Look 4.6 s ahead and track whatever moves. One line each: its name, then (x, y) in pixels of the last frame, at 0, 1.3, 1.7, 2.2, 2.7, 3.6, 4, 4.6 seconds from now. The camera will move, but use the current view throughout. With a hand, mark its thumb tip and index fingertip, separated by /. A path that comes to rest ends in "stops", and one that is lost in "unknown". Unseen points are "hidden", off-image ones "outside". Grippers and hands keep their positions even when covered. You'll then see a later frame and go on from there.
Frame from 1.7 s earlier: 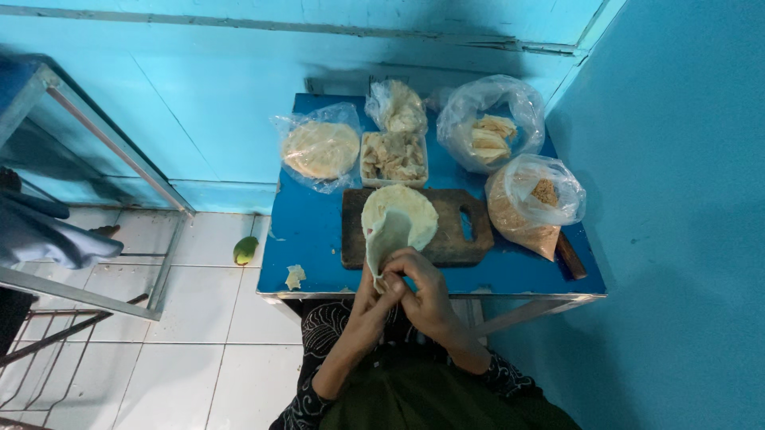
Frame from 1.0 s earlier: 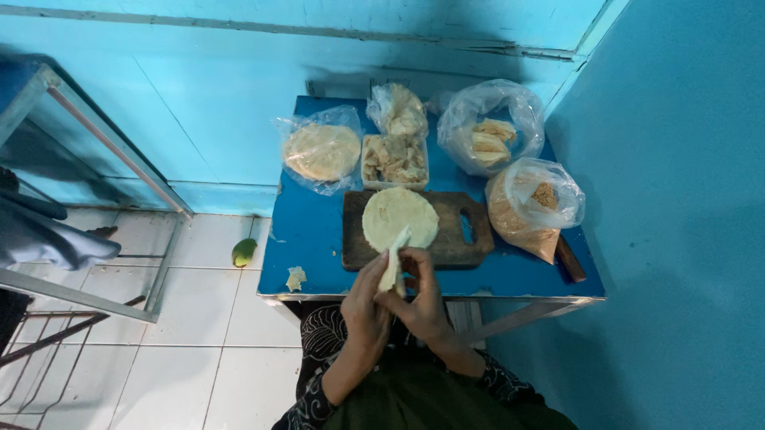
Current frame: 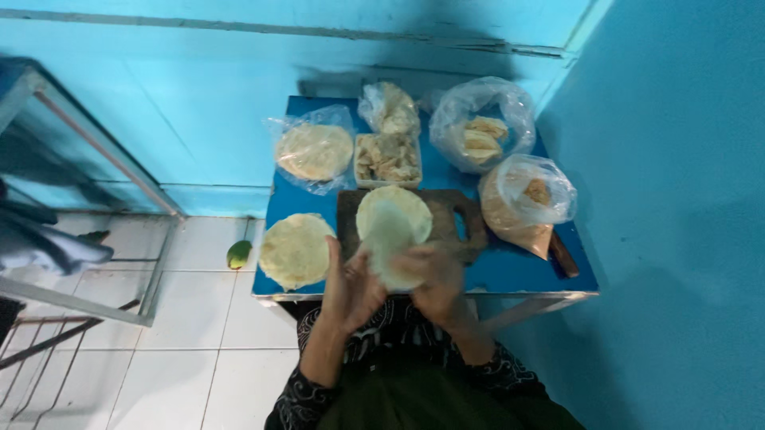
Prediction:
thin round pastry wrapper: hidden hidden hidden hidden hidden hidden (372, 274) (393, 264)
thin round pastry wrapper: (393, 245) (391, 288) (377, 263) (343, 254) (359, 257) (371, 270) (353, 276) (378, 272)
left hand: (327, 239)/(381, 228) (336, 259)/(393, 246) (354, 253)/(362, 254) (321, 255)/(335, 255) (344, 266)/(349, 263) (363, 276)/(360, 270) (341, 261)/(346, 267) (367, 272)/(364, 260)
right hand: (401, 270)/(399, 257) (414, 255)/(417, 234) (375, 228)/(372, 208) (347, 259)/(349, 238) (362, 259)/(365, 246) (374, 256)/(370, 259) (384, 266)/(386, 270) (395, 255)/(394, 250)

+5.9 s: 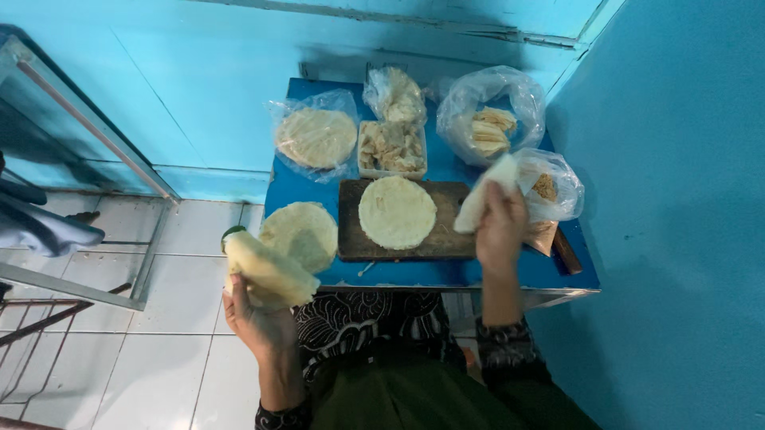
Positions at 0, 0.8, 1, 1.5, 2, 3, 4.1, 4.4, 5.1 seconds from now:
thin round pastry wrapper: (486, 193) (397, 211) stops
thin round pastry wrapper: (269, 270) (297, 270) (315, 267) (357, 249) (360, 252) (374, 271) (359, 270) (355, 264) (356, 262)
left hand: (233, 278)/(241, 267) (265, 267)/(274, 252) (281, 264)/(295, 248) (314, 257)/(329, 236) (348, 273)/(336, 261) (351, 285)/(340, 259) (363, 279)/(342, 249) (364, 277)/(339, 246) (365, 271)/(346, 249)
right hand: (495, 186)/(495, 174) (408, 237)/(402, 234) (403, 245)/(399, 234) (383, 272)/(385, 263) (376, 291)/(380, 269) (389, 230)/(394, 207) (380, 269)/(381, 264) (374, 280)/(379, 266) (391, 261)/(393, 256)

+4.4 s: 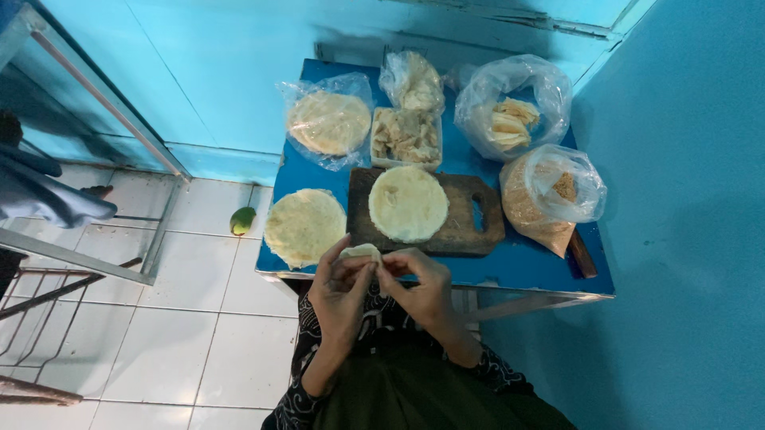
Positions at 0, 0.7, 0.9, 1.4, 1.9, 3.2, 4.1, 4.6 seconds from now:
thin round pastry wrapper: (362, 254) (363, 252) (364, 258) (397, 276) (400, 271) (376, 242) (411, 261) (443, 288)
left hand: (371, 268)/(347, 235) (372, 262)/(354, 239) (352, 253)/(344, 242) (388, 278)/(373, 225) (373, 306)/(354, 247) (377, 250)/(381, 244) (414, 269)/(411, 260) (438, 256)/(438, 250)
right hand: (381, 272)/(387, 258) (399, 254)/(402, 249) (389, 276)/(390, 270) (413, 250)/(404, 211) (428, 245)/(428, 204) (383, 273)/(397, 250) (426, 259)/(431, 243) (455, 251)/(447, 236)

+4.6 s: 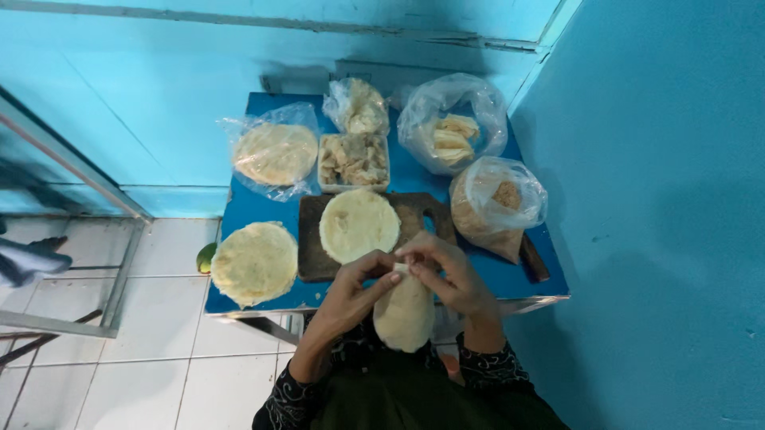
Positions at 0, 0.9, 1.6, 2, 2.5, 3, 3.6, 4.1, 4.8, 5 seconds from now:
thin round pastry wrapper: (404, 308) (375, 247) (361, 251) (356, 247) (357, 245) (357, 242) (358, 246) (359, 248) (362, 242) (361, 242)
left hand: (397, 276)/(396, 270) (366, 264)/(369, 260) (362, 264)/(358, 259) (362, 266)/(358, 260) (363, 271)/(359, 263) (361, 272)/(359, 265) (359, 259)/(355, 263) (355, 262)/(352, 262) (357, 259)/(360, 250) (366, 261)/(363, 247)
right hand: (412, 269)/(402, 255) (373, 263)/(381, 243) (376, 254)/(376, 245) (373, 260)/(374, 250) (376, 256)/(380, 247) (371, 257)/(372, 248) (379, 246)/(380, 238) (377, 248)/(376, 243) (380, 258)/(375, 254) (374, 258)/(373, 248)

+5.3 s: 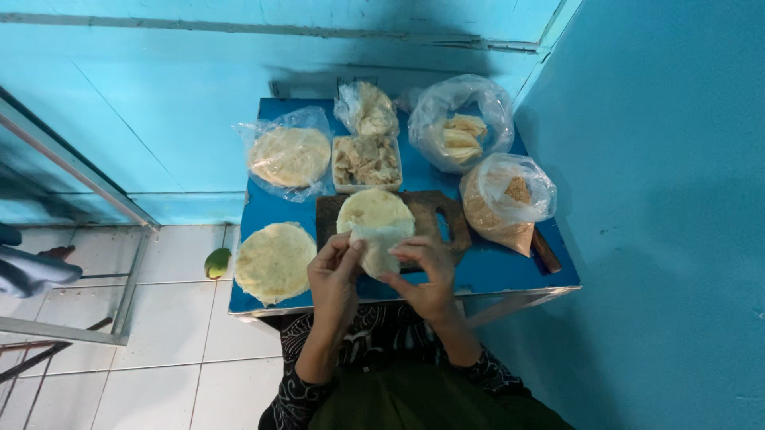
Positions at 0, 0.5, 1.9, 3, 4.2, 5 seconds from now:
thin round pastry wrapper: (379, 250) (354, 239) (373, 245) (382, 251) (380, 263) (374, 262)
left hand: (357, 246)/(360, 239) (335, 235)/(338, 237) (348, 245)/(349, 243) (364, 255)/(367, 252) (364, 259)/(361, 259) (370, 255)/(367, 246)
right hand: (379, 274)/(393, 247) (372, 252)/(372, 238) (395, 246)/(392, 236) (386, 242)/(390, 228) (402, 251)/(414, 244) (389, 257)/(393, 254)

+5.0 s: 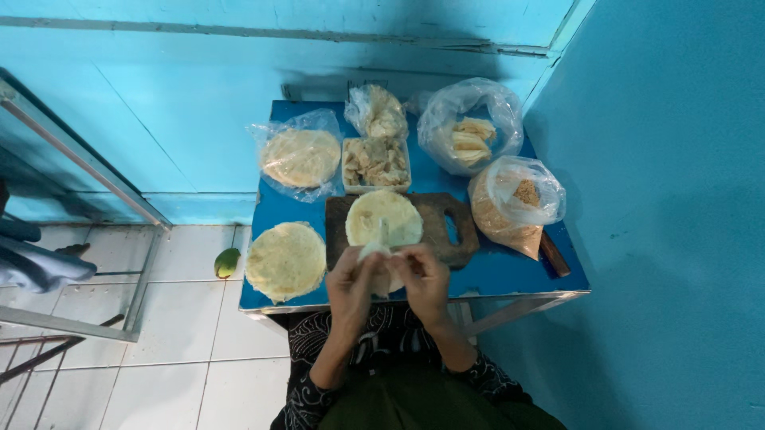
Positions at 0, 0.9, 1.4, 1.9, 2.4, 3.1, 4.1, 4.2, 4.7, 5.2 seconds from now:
thin round pastry wrapper: (381, 263) (387, 260) (407, 252) (479, 232) (407, 234) (400, 225) (390, 207) (390, 203) (384, 225) (385, 226)
thin round pastry wrapper: hidden hidden (368, 265) (305, 253) (286, 252) stops
left hand: (377, 256)/(375, 247) (388, 262)/(379, 241) (346, 253)/(345, 240) (294, 242)/(294, 223) (391, 271)/(379, 205) (395, 227)/(395, 188) (365, 200)/(367, 193) (361, 197)/(363, 190) (359, 246)/(369, 236) (354, 252)/(362, 239)
right hand: (397, 259)/(400, 256) (401, 252)/(397, 245) (433, 233)/(434, 225) (480, 219)/(482, 209) (414, 215)/(410, 206) (415, 207)/(414, 200) (410, 197)/(408, 196) (412, 186)/(410, 183) (409, 242)/(398, 235) (408, 247)/(399, 241)

